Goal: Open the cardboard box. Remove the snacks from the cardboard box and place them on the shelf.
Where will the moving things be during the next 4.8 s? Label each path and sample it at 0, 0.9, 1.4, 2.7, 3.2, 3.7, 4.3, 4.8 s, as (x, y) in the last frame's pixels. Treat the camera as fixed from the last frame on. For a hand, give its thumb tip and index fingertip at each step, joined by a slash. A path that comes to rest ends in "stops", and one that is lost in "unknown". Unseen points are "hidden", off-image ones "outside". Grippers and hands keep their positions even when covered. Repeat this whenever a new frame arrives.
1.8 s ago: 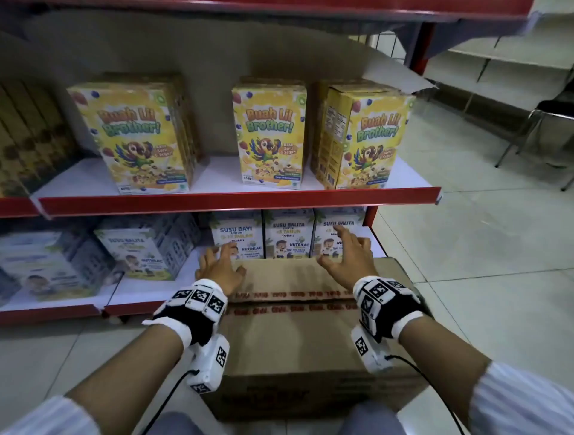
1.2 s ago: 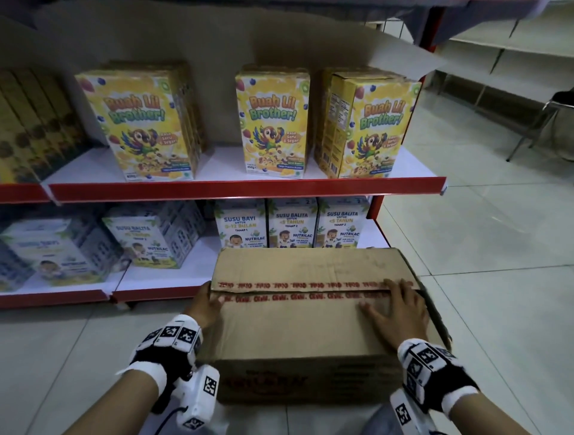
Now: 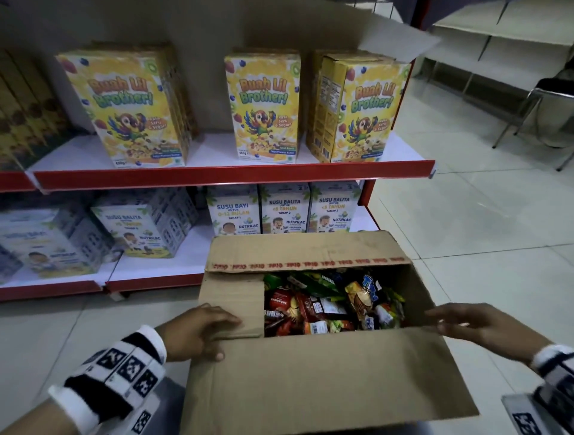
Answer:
brown cardboard box: (318, 330) (316, 307) (314, 279) (314, 293) (315, 306) (304, 311) (308, 317) (301, 314)
left hand: (228, 354)/(243, 318) (205, 217)/(224, 224) (202, 204)/(216, 216) (248, 257)/(220, 237) (272, 265)/(225, 232) (166, 242)/(172, 236) (206, 292)/(200, 266) (206, 272)/(205, 251)
right hand: (440, 334)/(426, 318) (403, 240)/(398, 231) (378, 216)/(387, 215) (381, 249)/(381, 240) (388, 276)/(401, 248) (397, 285)/(410, 261) (391, 287)/(406, 266) (297, 256)/(300, 230)

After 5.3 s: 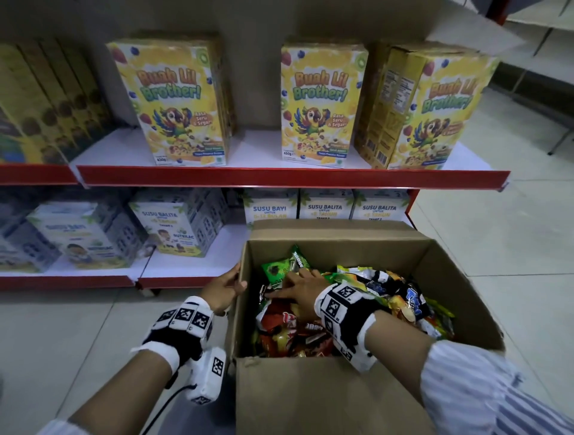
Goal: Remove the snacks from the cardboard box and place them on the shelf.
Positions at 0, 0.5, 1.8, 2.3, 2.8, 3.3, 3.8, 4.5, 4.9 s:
brown cardboard box: (354, 332) (358, 304) stops
red Qtela chip bag: (278, 320) (312, 246) (274, 253) (282, 258) (282, 227) (242, 218) (210, 222) (217, 219) (264, 212)
green Chitato Lite chip bag: (345, 281) hidden (338, 283) (312, 227) (333, 237) (286, 226) (253, 233) (260, 231) (300, 231)
green Chitato Lite chip bag: (283, 268) (283, 268) (283, 268) (283, 268) (283, 268) (283, 268) (288, 278) (341, 241) (372, 211)
left hand: (245, 282)/(241, 260) (276, 232)/(280, 232) (261, 225)/(259, 227) (276, 220)/(278, 223) (316, 246)/(304, 217) (278, 226)/(259, 215) (245, 228)/(230, 221) (252, 226)/(236, 216) (308, 223)/(283, 205)
right hand: (292, 312)/(267, 293) (315, 249)/(321, 229) (355, 304)/(342, 273) (344, 261)/(329, 224) (349, 236)/(346, 224) (348, 211)/(337, 214) (292, 283)/(304, 256) (339, 239)/(348, 234) (390, 226)/(391, 213)

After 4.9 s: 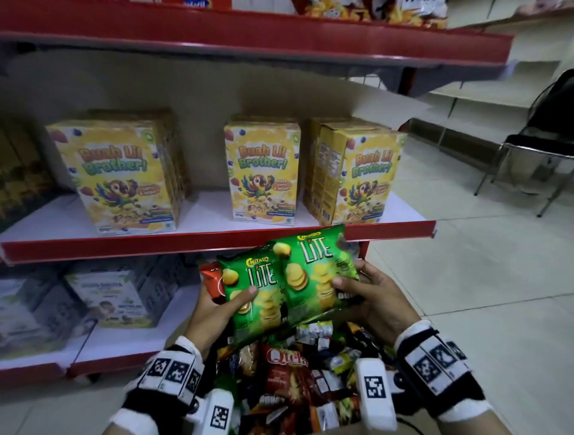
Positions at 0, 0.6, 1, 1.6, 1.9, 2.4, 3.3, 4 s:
red Qtela chip bag: (212, 280) (236, 263) (256, 259) (255, 213) (272, 240) (276, 253) (307, 244) outside
green Chitato Lite chip bag: (253, 294) (264, 267) (278, 262) (287, 229) (293, 252) (294, 263) (322, 248) outside
green Chitato Lite chip bag: (314, 274) (330, 286) (392, 314) (389, 241) (362, 268) (356, 277) (374, 257) outside
left hand: (256, 289)/(233, 269) (275, 267)/(253, 246) (300, 260)/(260, 231) (300, 226)/(260, 197) (299, 251)/(271, 221) (302, 261)/(276, 235) (310, 234)/(299, 220) outside/(359, 36)
right hand: (333, 287)/(335, 271) (334, 304)/(335, 277) (361, 282)/(350, 270) (376, 243)/(361, 237) (357, 261)/(350, 260) (349, 280)/(343, 267) (367, 265)/(355, 253) outside

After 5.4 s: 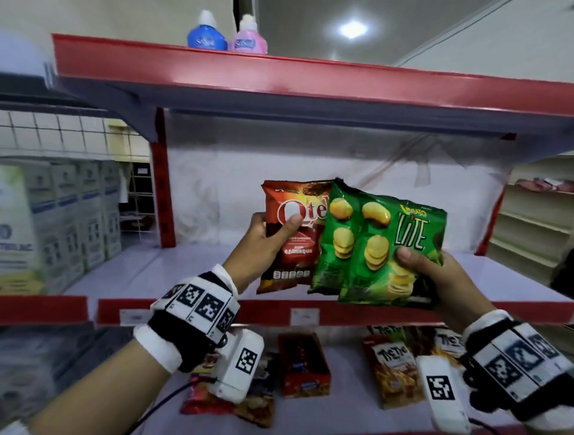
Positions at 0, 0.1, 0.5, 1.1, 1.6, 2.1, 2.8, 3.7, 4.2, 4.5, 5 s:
red Qtela chip bag: (292, 236) (271, 223) (202, 200) (199, 225) stops
green Chitato Lite chip bag: (337, 239) (318, 232) (284, 208) (300, 219) (286, 207) (288, 208) (275, 203) (279, 220) (289, 221) (304, 211) (304, 211)
green Chitato Lite chip bag: (395, 251) (368, 243) (319, 211) (332, 215) (321, 207) (332, 198) (288, 228) (305, 231) (315, 233) (306, 239) (309, 244)
left hand: (294, 214)/(288, 210) (272, 204)/(267, 203) (202, 181)/(189, 186) (190, 212)/(179, 212) (261, 183)/(261, 198) (289, 204)/(285, 201) (265, 208)/(271, 222) (279, 221)/(269, 226) (288, 235)/(279, 226) (280, 234)/(280, 231) (275, 216)/(274, 216)
right hand: (392, 258)/(380, 243) (373, 249)/(361, 237) (326, 215)/(316, 208) (337, 221)/(328, 215) (324, 210)/(315, 206) (333, 193)/(330, 194) (297, 229)/(299, 222) (317, 231)/(319, 232) (325, 233)/(327, 235) (316, 240)/(320, 241) (326, 213)/(333, 213)

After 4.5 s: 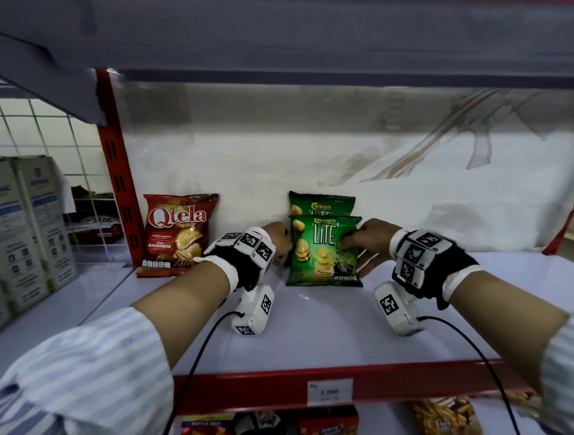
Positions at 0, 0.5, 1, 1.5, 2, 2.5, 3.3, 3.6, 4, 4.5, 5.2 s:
left hand: (288, 242)/(289, 237) (280, 223)/(278, 221) (314, 255)/(317, 269) (408, 327)/(407, 326) outside outside outside outside outside outside outside
right hand: (339, 252)/(343, 250) (353, 217)/(363, 215) (389, 253)/(392, 253) (494, 354)/(509, 360) outside outside outside outside outside outside outside

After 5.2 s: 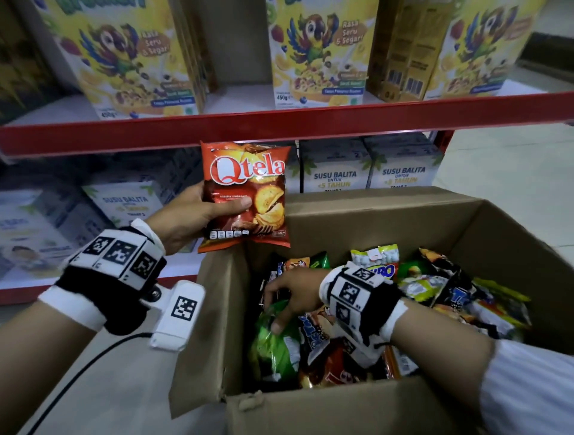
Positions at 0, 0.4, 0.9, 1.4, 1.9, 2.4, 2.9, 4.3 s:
red Qtela chip bag: (246, 196) (256, 162) (304, 163) (290, 133) (351, 108) (415, 130) (418, 143) (358, 158)
green Chitato Lite chip bag: (276, 345) (346, 242) (371, 167) (355, 157) (388, 152) (419, 180) (415, 187) (380, 196)
black and orange Tic Tac snack packet: hidden hidden hidden hidden hidden (455, 302) (455, 302) (492, 156)
left hand: (253, 201)/(250, 182) (261, 173)/(254, 151) (312, 155)/(313, 159) (322, 167)/(314, 142) (363, 161)/(352, 127) (423, 182)/(395, 154) (410, 189)/(408, 178) (391, 186)/(370, 172)
right hand: (272, 326)/(265, 307) (368, 229)/(351, 209) (403, 167)/(402, 107) (372, 150)/(365, 129) (407, 155)/(402, 127) (445, 183)/(447, 163) (464, 259)/(445, 243) (480, 182)/(455, 159)

